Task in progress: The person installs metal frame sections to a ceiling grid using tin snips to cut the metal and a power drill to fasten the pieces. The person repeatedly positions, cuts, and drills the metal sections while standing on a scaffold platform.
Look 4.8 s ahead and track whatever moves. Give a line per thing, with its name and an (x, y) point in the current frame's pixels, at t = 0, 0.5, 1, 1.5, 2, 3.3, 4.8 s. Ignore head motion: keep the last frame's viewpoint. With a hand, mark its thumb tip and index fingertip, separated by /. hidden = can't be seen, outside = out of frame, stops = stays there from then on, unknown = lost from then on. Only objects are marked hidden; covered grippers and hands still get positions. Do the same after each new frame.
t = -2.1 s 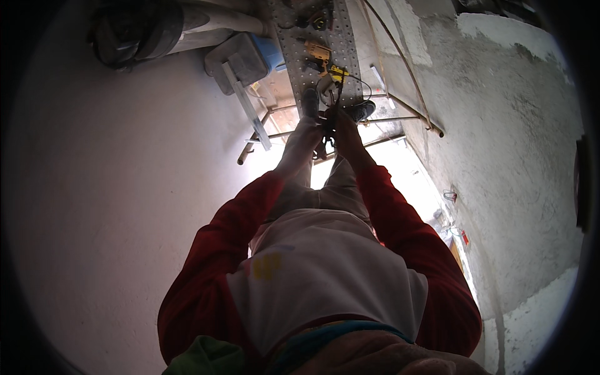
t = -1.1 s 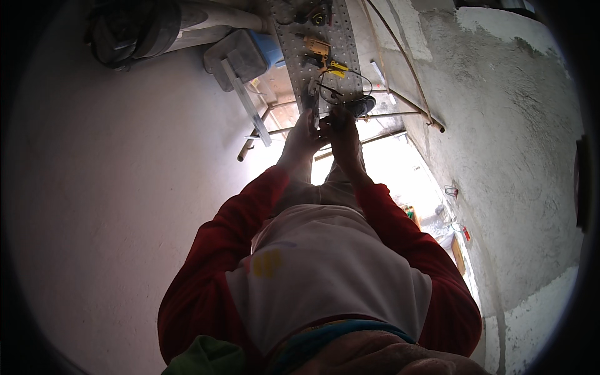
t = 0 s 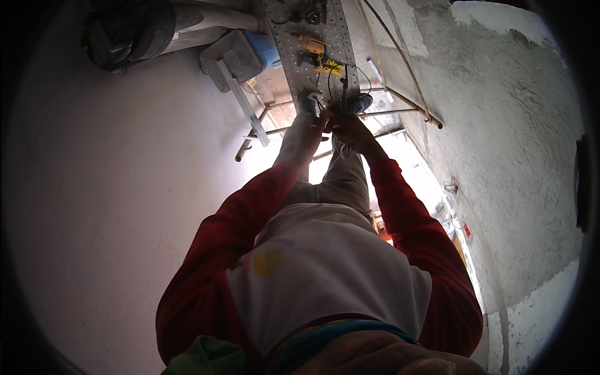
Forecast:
white power strip: (315, 101) (314, 75) (257, 27) (322, 54) (319, 63) (330, 71) hidden
black plug with cord: (341, 111) (338, 119) (373, 127) (362, 97) (338, 68) (346, 57) hidden
left hand: (321, 111)/(324, 116) (299, 69)/(323, 73) (257, 34)/(268, 26) (341, 73)/(329, 58) (317, 70)/(318, 58) (336, 83)/(326, 63) (293, 4)/(298, 4)
right hand: (331, 117)/(324, 121) (325, 132)/(323, 131) (367, 126)/(360, 123) (369, 114)/(369, 99) (335, 81)/(336, 67) (348, 65)/(346, 58) (314, 61)/(315, 64)

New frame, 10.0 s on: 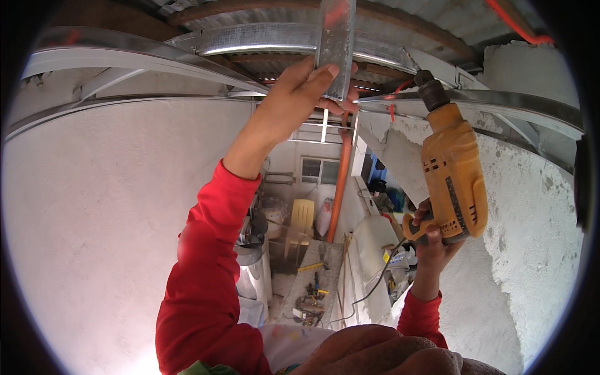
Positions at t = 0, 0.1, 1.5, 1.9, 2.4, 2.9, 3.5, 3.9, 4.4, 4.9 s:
yellow corded power drill: (454, 178) (462, 171) (514, 69) (526, 50) (532, 44) (534, 41) outside outside outside outside
left hand: (336, 64)/(353, 70) (335, 68)/(352, 68) (341, 75)/(300, 48) (345, 78)/(299, 49) (337, 77)/(282, 51) (341, 79)/(302, 53) (344, 79)/(278, 39) (211, 27)/(241, 10) (208, 22)/(242, 34) (207, 23)/(239, 34)
right hand: (429, 227)/(446, 194) (438, 226)/(456, 189) (520, 212)/(555, 168) (562, 192)/(572, 154) unknown

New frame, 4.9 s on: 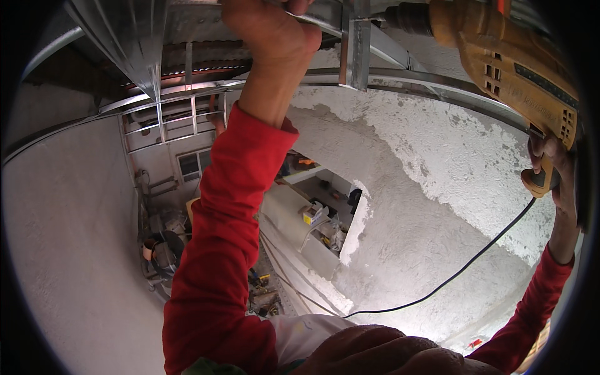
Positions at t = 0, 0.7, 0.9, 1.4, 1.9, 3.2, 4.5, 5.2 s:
yellow corded power drill: (513, 64) (516, 64) (516, 68) (516, 70) (515, 70) (514, 69) (491, 62) (539, 140)
right hand: (541, 141)/(535, 135) (553, 139)/(550, 117) (548, 140)/(546, 118) (543, 140)/(535, 116) (547, 147)/(540, 119) (545, 148)/(540, 142) (524, 131)/(519, 106) (548, 213)/(548, 177)

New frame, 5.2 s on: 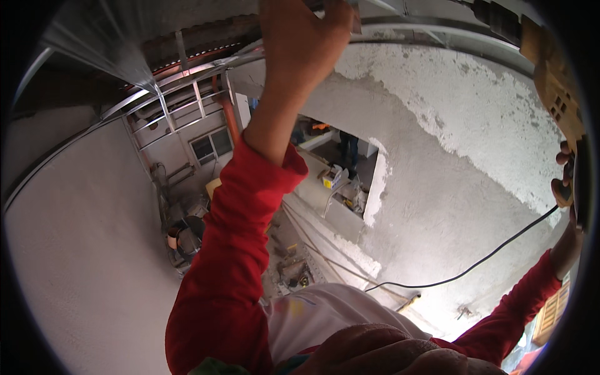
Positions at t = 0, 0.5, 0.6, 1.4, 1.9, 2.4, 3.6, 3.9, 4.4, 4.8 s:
yellow corded power drill: (555, 84) (410, 235) (392, 244) (307, 293) (284, 314) (295, 300) (305, 297) stops
black rivet gun with yellow handles: hidden (322, 307) (322, 307) (322, 307) (322, 307) (315, 314) (386, 310) (402, 327) (394, 356) (393, 346)
right hand: (573, 164)/(569, 124) (418, 251)/(408, 249) (398, 256)/(390, 257) (323, 294)/(325, 289) (319, 315)/(315, 310) (322, 317)/(321, 314) (380, 313)/(383, 313) (398, 331)/(400, 332) (386, 362)/(387, 366) (387, 350)/(388, 352)

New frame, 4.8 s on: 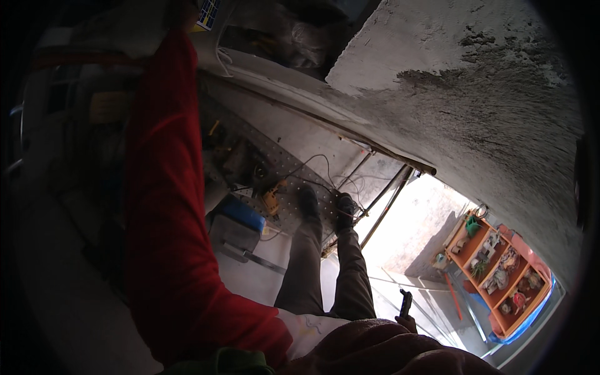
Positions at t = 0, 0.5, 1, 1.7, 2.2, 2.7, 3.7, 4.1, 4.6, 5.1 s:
black rivet gun with yellow handles: (405, 307) (396, 261) (349, 247) (253, 339) outside hidden hidden hidden hidden hidden
small metal rivet: hidden (206, 48) (300, 298) outside hidden hidden hidden hidden hidden hidden
left hand: outside (191, 48)/(197, 45) (264, 302)/(270, 293) outside outside unknown
right hand: (397, 317)/(399, 318) (386, 272)/(393, 267) (348, 290)/(342, 282) outside outside unknown

